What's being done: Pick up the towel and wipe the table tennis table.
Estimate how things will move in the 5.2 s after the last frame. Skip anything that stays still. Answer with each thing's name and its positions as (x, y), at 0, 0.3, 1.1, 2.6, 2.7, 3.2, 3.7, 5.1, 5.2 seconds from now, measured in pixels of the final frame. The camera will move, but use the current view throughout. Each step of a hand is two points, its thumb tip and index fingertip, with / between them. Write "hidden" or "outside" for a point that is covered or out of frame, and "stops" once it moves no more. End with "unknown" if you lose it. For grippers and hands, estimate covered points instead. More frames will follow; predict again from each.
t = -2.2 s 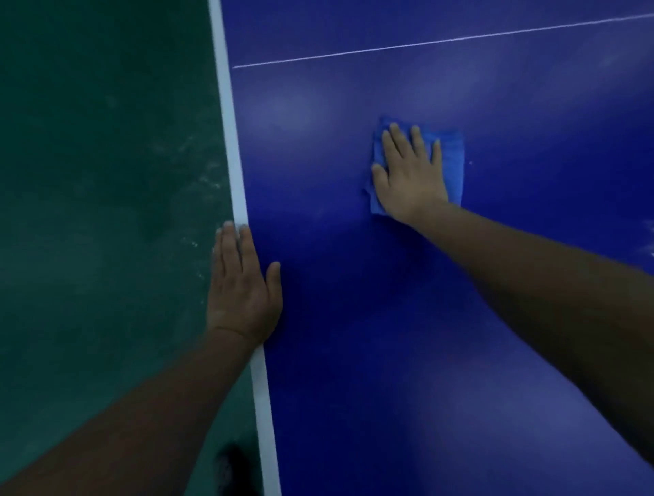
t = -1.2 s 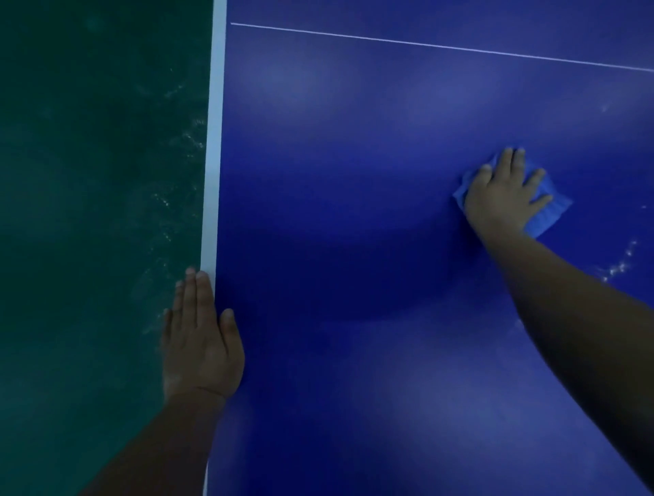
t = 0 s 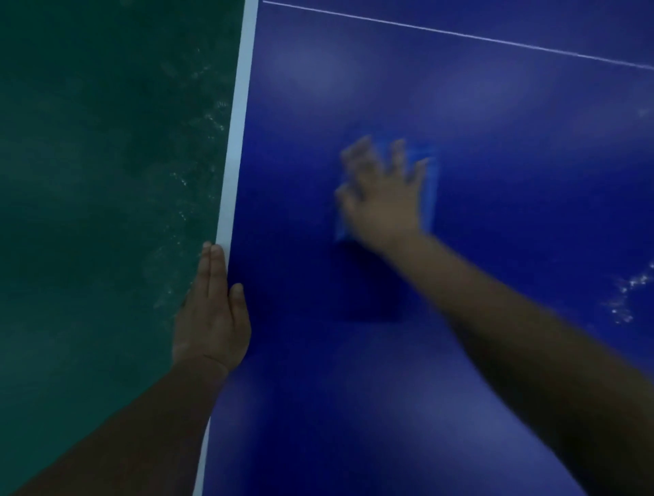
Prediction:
blue folded towel: (387, 189) (463, 243) (336, 269) (497, 460) (485, 461) (555, 484) (625, 484) (485, 328) (574, 333)
left hand: (234, 282)/(213, 246) (233, 281)/(211, 244) (219, 384)/(193, 342) outside/(270, 440) outside/(276, 439) outside/(271, 434) outside/(409, 432) (423, 488)/(401, 431) (425, 489)/(402, 431)
right hand: (347, 186)/(353, 146) (420, 239)/(428, 200) (290, 267)/(292, 223) (461, 435)/(487, 396) (455, 427)/(487, 399) (530, 449)/(561, 424) (604, 450)/(632, 428) (457, 323)/(459, 284) (544, 317)/(556, 285)

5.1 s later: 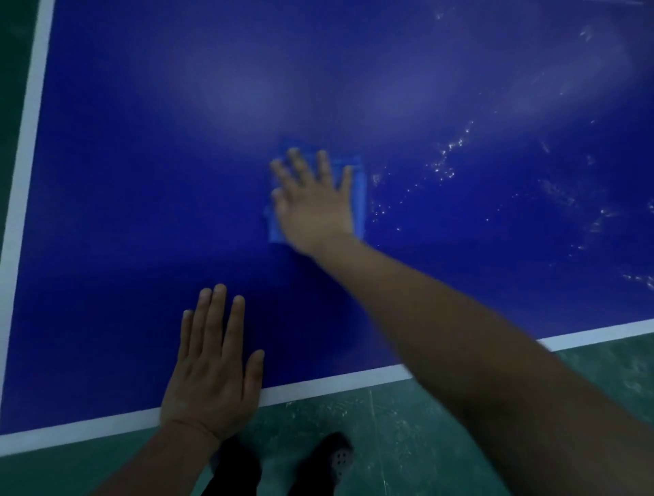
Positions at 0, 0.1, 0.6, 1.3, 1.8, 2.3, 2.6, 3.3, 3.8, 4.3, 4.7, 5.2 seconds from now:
blue folded towel: (317, 197) (403, 191) (389, 296) (490, 273) (448, 317) (456, 236) (454, 166) (438, 124) (422, 164) (436, 163) (419, 106) (438, 46)
left hand: (258, 344)/(233, 296) (258, 343)/(234, 295) (260, 343)/(239, 297) (258, 348)/(248, 302) (260, 346)/(251, 303) (315, 259)/(300, 231) (371, 137)/(349, 109) (340, 137)/(312, 118) (315, 168)/(291, 152) (320, 166)/(290, 151) (351, 109)/(323, 91) (352, 111)/(323, 98)
right hand: (282, 190)/(282, 159) (371, 180)/(379, 151) (350, 296)/(347, 262) (456, 257)/(468, 230) (404, 319)/(403, 283) (419, 238)/(412, 208) (420, 165)/(413, 140) (412, 137)/(395, 118) (398, 147)/(384, 115) (429, 191)/(401, 185) (402, 126)/(378, 112) (412, 43)/(402, 28)

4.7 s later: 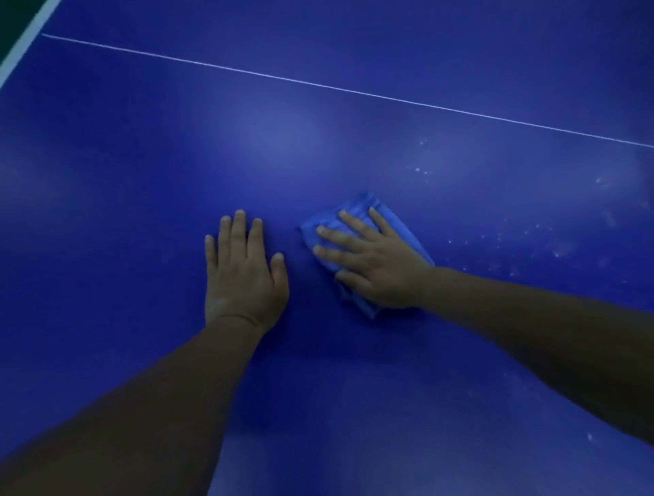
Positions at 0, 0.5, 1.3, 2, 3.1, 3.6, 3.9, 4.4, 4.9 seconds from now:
blue folded towel: (366, 253) (407, 182) (465, 163) (478, 151) (434, 272) (383, 307) (504, 187) (429, 173) (480, 209)
right hand: (339, 273)/(319, 248) (374, 177)/(373, 154) (435, 154)/(445, 136) (458, 133)/(470, 118) (408, 298)/(388, 269) (374, 346)/(344, 325) (472, 172)/(480, 151) (395, 169)/(392, 143) (450, 210)/(447, 179)

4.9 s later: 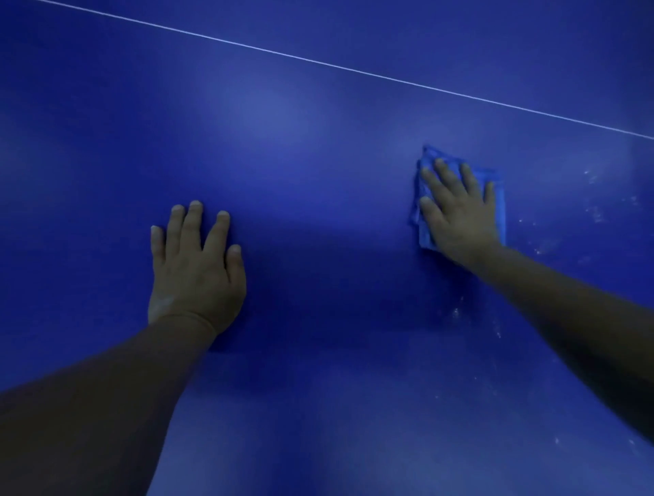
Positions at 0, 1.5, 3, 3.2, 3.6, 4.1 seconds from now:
blue folded towel: (460, 201) (274, 292) (265, 288) outside (310, 426) outside
left hand: (230, 243)/(214, 211) (136, 429)/(123, 377) outside outside outside outside
right hand: (428, 202)/(427, 167) (237, 314)/(214, 279) (216, 294)/(213, 249) outside (256, 406)/(278, 355) outside/(384, 464)

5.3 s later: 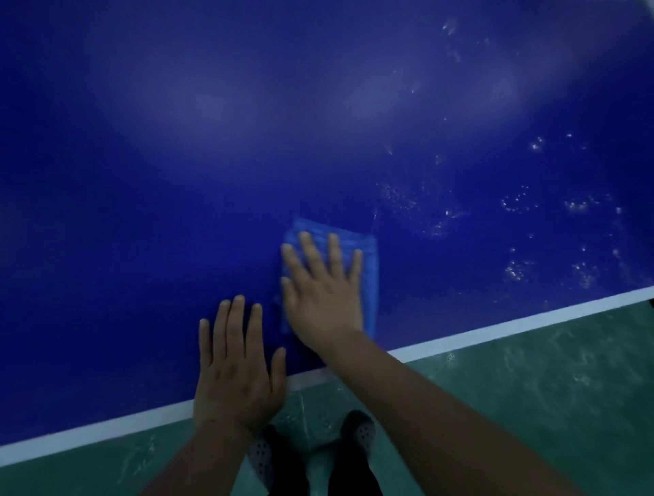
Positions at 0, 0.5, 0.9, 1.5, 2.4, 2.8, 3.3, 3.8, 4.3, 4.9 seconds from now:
blue folded towel: (328, 282) (451, 229) (499, 283) (462, 270) (391, 269) (351, 120) (346, 97) (284, 53) (237, 37) (346, 11)
left hand: (279, 342)/(248, 309) (280, 344)/(254, 313) (277, 349)/(253, 315) (278, 348)/(255, 313) (285, 298)/(270, 276) (284, 137)/(266, 127) (283, 125)/(263, 113) (281, 127)/(262, 115) (280, 129)/(264, 121) (281, 129)/(265, 122)
right hand: (288, 277)/(293, 241) (425, 202)/(444, 185) (468, 267)/(479, 242) (429, 249)/(444, 224) (357, 282)/(345, 253) (321, 127)/(308, 109) (319, 111)/(303, 93) (279, 76)/(253, 74) (212, 42)/(198, 27) (320, 2)/outside

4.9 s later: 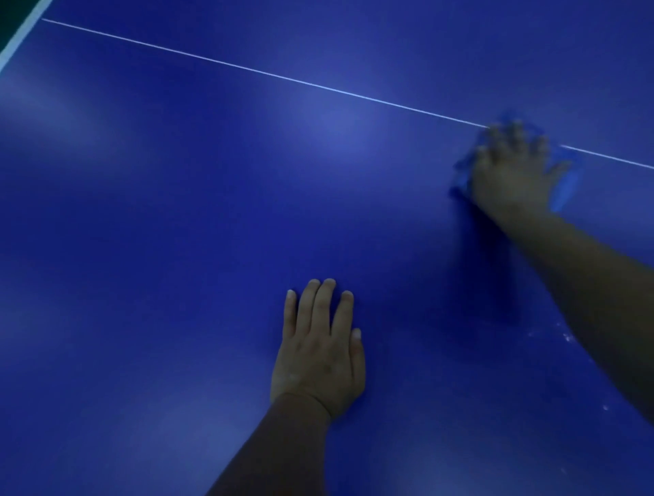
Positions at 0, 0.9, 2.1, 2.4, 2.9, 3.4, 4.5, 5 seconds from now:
blue folded towel: (517, 171) (597, 184) (560, 341) (600, 319) (639, 441) outside outside outside
left hand: (351, 327)/(340, 294) (352, 326)/(333, 294) (354, 326)/(333, 292) (354, 326)/(333, 292) (340, 377)/(323, 315) outside outside outside
right hand: (484, 152)/(493, 127) (569, 161)/(578, 141) (504, 333)/(501, 289) (546, 310)/(545, 264) (572, 410)/(588, 359) outside/(615, 489) outside outside

